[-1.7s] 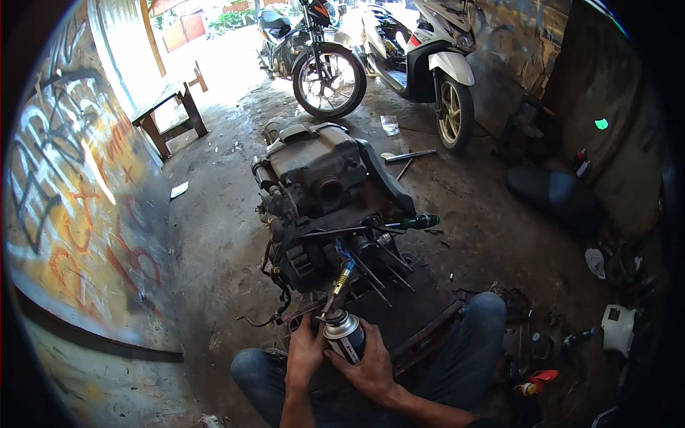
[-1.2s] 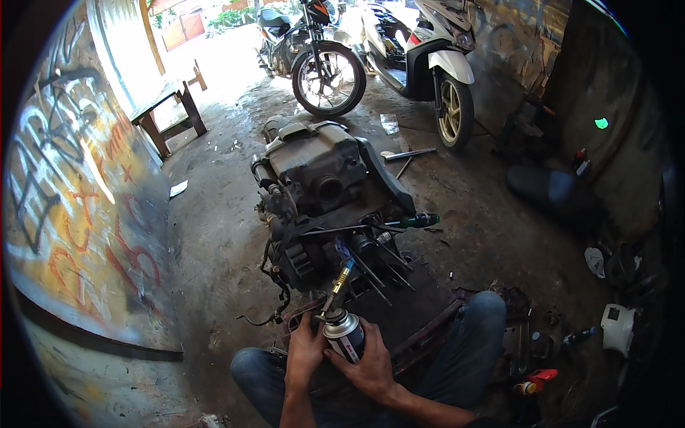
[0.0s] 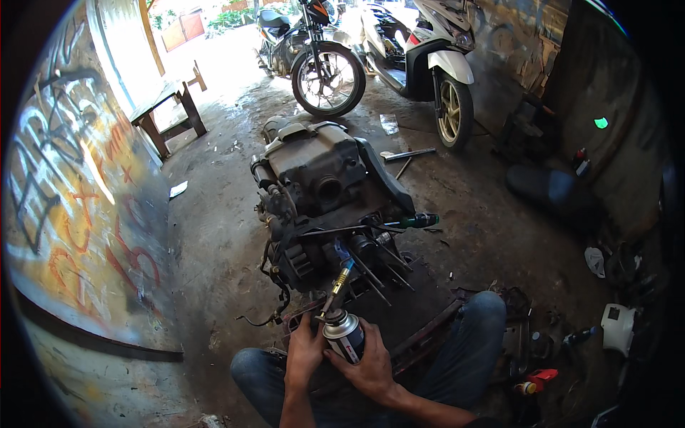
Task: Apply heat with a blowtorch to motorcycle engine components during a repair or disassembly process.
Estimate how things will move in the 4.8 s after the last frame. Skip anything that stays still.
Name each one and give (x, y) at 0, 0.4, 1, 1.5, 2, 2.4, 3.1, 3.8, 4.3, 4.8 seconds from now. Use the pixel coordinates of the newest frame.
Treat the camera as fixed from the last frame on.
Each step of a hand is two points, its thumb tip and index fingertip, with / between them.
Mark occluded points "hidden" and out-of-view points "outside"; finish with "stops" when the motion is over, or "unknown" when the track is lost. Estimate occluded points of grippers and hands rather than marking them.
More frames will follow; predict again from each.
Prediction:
gas canister blowtorch: (344, 334) (345, 335) (392, 358) (423, 365) (443, 320) (440, 308) (434, 310) stops
bent metal rod with dark rag: hidden hidden hidden (339, 310) (342, 308) (344, 300) (337, 295) (341, 295) (340, 291) (343, 289)
left hand: (326, 321)/(317, 309) (328, 319)/(318, 305) (314, 305)/(316, 303) (321, 309)/(308, 299) (337, 309)/(320, 304) (344, 303)/(325, 298) (342, 304)/(324, 293) (345, 299)/(327, 295) (342, 301)/(328, 296) (345, 293)/(335, 289)
right hand: (326, 355)/(358, 320) (327, 356)/(359, 321) (381, 371)/(388, 338) (419, 379)/(411, 345) (446, 307)/(427, 302) (443, 290)/(422, 292) (436, 295)/(417, 292) (432, 293)/(419, 287) (433, 293)/(419, 287) unknown

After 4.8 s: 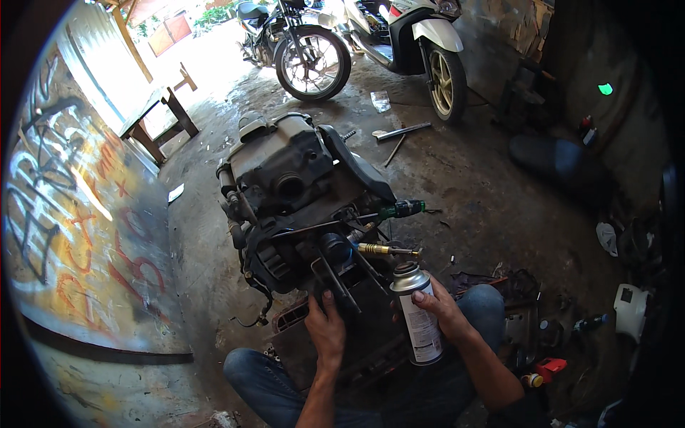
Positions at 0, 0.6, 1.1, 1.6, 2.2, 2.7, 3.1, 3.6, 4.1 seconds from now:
bent metal rod with dark rag: (326, 287) (326, 287) (329, 286) (331, 286) (331, 285) (318, 297) (313, 303) hidden hidden
left hand: (327, 291)/(320, 286) (325, 292)/(325, 292) (325, 293)/(329, 296) (325, 292)/(332, 300) (326, 292)/(334, 301) (317, 294)/(325, 294) (305, 296)/(311, 297) (294, 304)/(294, 295) (287, 318)/(284, 308)

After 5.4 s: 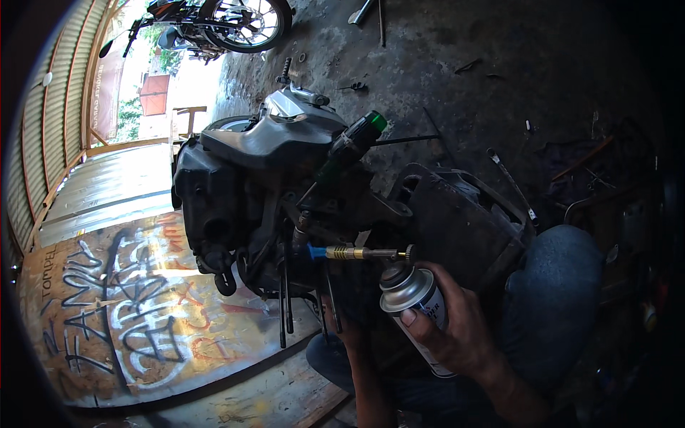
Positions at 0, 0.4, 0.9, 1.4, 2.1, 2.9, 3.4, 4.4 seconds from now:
left hand: (325, 299)/(335, 275) (331, 300)/(328, 279) (329, 298)/(330, 274) (337, 299)/(328, 277) (333, 297)/(332, 271) (328, 302)/(333, 278) (333, 300)/(330, 278) (350, 295)/(329, 279)

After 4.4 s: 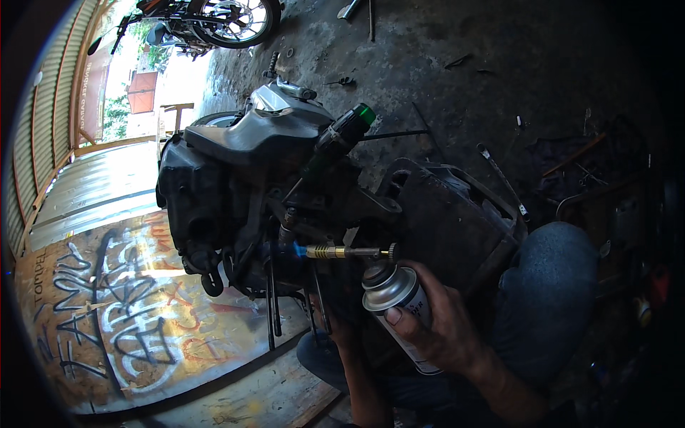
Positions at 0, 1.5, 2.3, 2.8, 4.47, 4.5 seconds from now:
gas canister blowtorch: (401, 310) (417, 310) (435, 299) (444, 293) (442, 332) (435, 338)
bent metal rod with dark rag: hidden (354, 273) (354, 258) (352, 260) (345, 257) (344, 259)
left hand: (340, 293)/(318, 277) (351, 288)/(345, 273) (336, 271)/(365, 264) (334, 271)/(365, 266) (337, 273)/(361, 256) (336, 274)/(360, 257)
right hand: (386, 314)/(393, 270) (408, 301)/(408, 260) (441, 278)/(421, 255) (454, 269)/(429, 251) (426, 336)/(457, 288) (416, 344)/(451, 295)

